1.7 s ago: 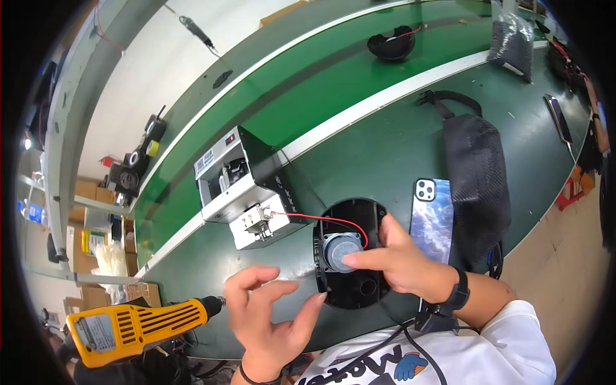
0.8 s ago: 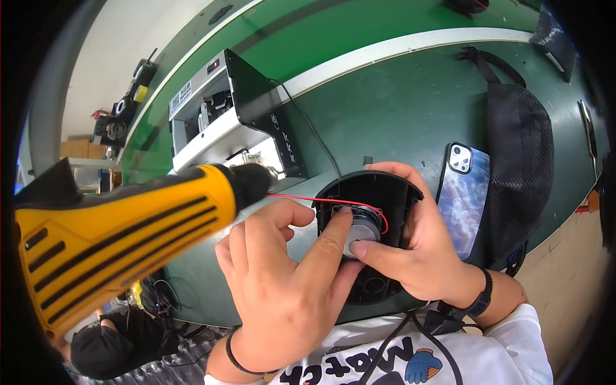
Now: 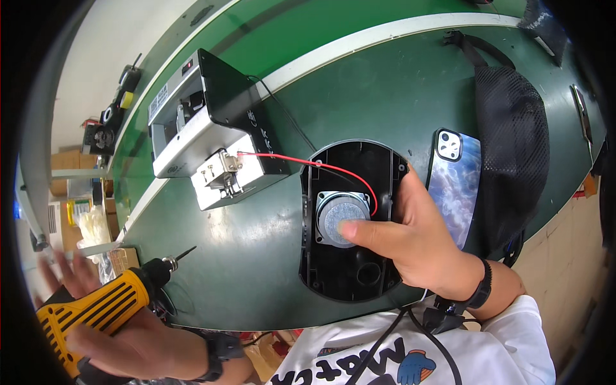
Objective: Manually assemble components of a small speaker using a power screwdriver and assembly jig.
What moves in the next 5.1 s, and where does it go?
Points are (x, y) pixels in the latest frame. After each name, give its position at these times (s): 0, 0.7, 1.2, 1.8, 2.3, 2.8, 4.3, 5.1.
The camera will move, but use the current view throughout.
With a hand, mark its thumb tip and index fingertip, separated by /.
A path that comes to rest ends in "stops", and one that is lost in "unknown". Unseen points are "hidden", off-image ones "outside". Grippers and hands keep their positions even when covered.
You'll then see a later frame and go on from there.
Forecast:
black speaker housing with driver and red wire: (353, 220) (362, 205) (342, 216) (341, 214) (339, 216) (341, 213) (331, 239) (329, 238)
yellow power screwdriver: (101, 310) (79, 215) (107, 314) (163, 306) (156, 270) (152, 275) (123, 331) (147, 314)
right hand: (345, 225)/(359, 160) (355, 210)/(369, 152) (336, 216)/(352, 161) (336, 213)/(353, 165) (333, 216)/(349, 167) (333, 211)/(353, 163) (322, 229)/(338, 182) (319, 237)/(334, 187)

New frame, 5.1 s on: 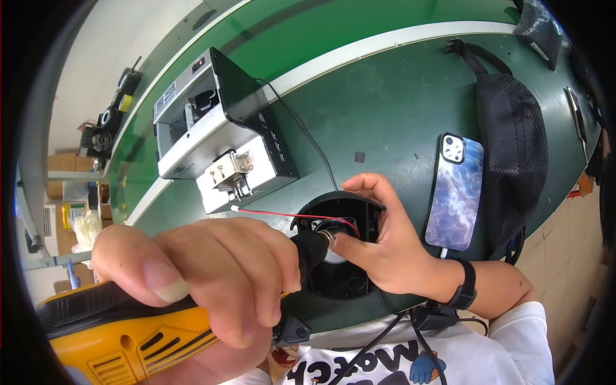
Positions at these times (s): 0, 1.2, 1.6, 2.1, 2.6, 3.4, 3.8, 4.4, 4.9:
black speaker housing with driver and red wire: (341, 241) (335, 238) (336, 237) (361, 247) (353, 47) (548, 143) stops
yellow power screwdriver: (164, 322) (183, 373) outside (87, 301) (112, 157) stops
left hand: outside/(152, 252) outside/(230, 316) outside/(301, 349) unknown
right hand: (330, 240)/(343, 190) (328, 237)/(341, 201) (326, 239)/(338, 202) (354, 233)/(343, 196) (361, 25)/(357, 34) unknown

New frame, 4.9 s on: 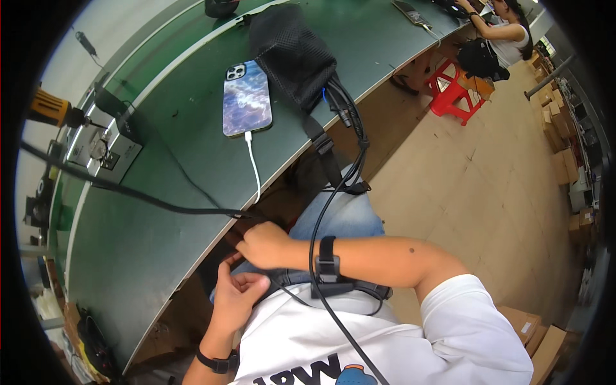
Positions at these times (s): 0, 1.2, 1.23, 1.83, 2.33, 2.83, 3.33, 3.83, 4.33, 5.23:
left hand: (267, 285)/(242, 256) (380, 270)/(353, 247) (378, 266)/(352, 247) (334, 247)/(348, 250) (323, 285)/(330, 282) (341, 280)/(351, 283) (382, 337)/(405, 316) (180, 289)/(188, 283) (173, 313)/(175, 306) (287, 201)/(286, 190)
right hand: (237, 245)/(245, 241) (322, 166)/(315, 168) (320, 167)/(313, 169) (270, 194)/(270, 199) (308, 220)/(305, 208) (330, 274)/(332, 232) (285, 367)/(232, 310) (359, 241)/(358, 230) (247, 265)/(261, 261) (347, 213)/(344, 200)

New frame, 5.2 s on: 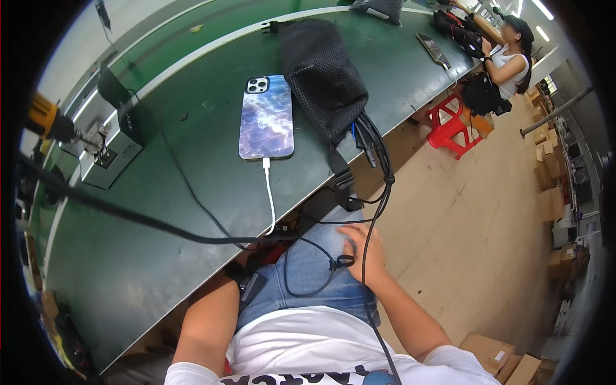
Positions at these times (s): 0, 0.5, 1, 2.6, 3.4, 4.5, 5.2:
left hand: (285, 222)/(284, 211) (264, 234)/(261, 221) (272, 241)/(272, 229) (293, 326)/(283, 310) (286, 337)/(248, 269) (320, 380)/(306, 330) outside/(327, 363)
right hand: (345, 242)/(343, 229) (305, 223)/(292, 198) (300, 209)/(304, 197) (412, 297)/(409, 283) (302, 317)/(289, 295) (299, 265)/(314, 201) (471, 312)/(457, 45)

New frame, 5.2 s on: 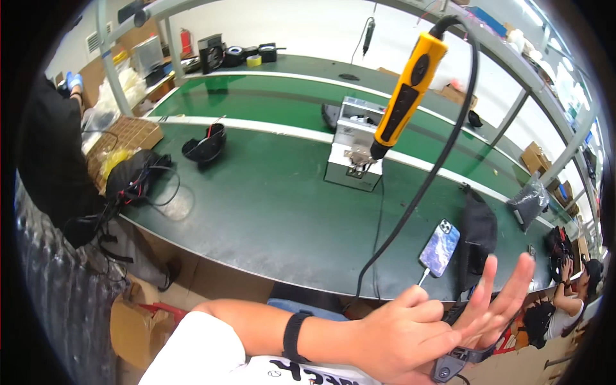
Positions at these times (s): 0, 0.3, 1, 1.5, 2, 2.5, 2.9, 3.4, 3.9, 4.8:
left hand: outside/(450, 344) outside/(446, 338) (446, 381)/(450, 368) (420, 356)/(426, 355) (290, 287)/(288, 272) (231, 274)/(232, 265) (257, 278)/(255, 266) (259, 262)/(259, 248) (196, 253)/(191, 249) (206, 286)/(206, 287)
right hand: (501, 325)/(528, 277) (466, 312)/(531, 238) (532, 378)/(563, 287) (480, 311)/(456, 305) (404, 306)/(422, 296) (454, 310)/(459, 308) (423, 289)/(427, 285) (417, 279)/(423, 272) (429, 297)/(430, 289) (436, 305)/(438, 297)

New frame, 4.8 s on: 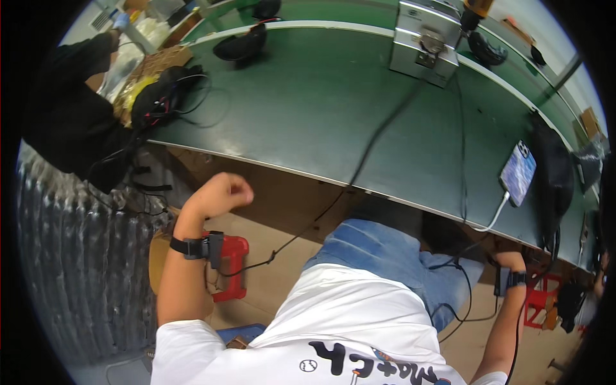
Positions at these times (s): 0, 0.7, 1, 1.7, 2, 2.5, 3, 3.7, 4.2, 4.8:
left hand: (248, 198)/(248, 199) (244, 170)/(250, 165) (316, 152)/(323, 149) (353, 158)/(358, 158) (348, 177)/(354, 177) (347, 191)/(352, 191) (341, 229)/(346, 211) (277, 162)/(261, 148) (236, 195)/(225, 176) (402, 157)/(455, 114)
right hand: (494, 250)/(496, 242) (397, 245)/(382, 229) (335, 202)/(335, 190) (373, 207)/(372, 203) (376, 204)/(378, 197) (360, 203)/(362, 190) (412, 197)/(415, 182) unknown

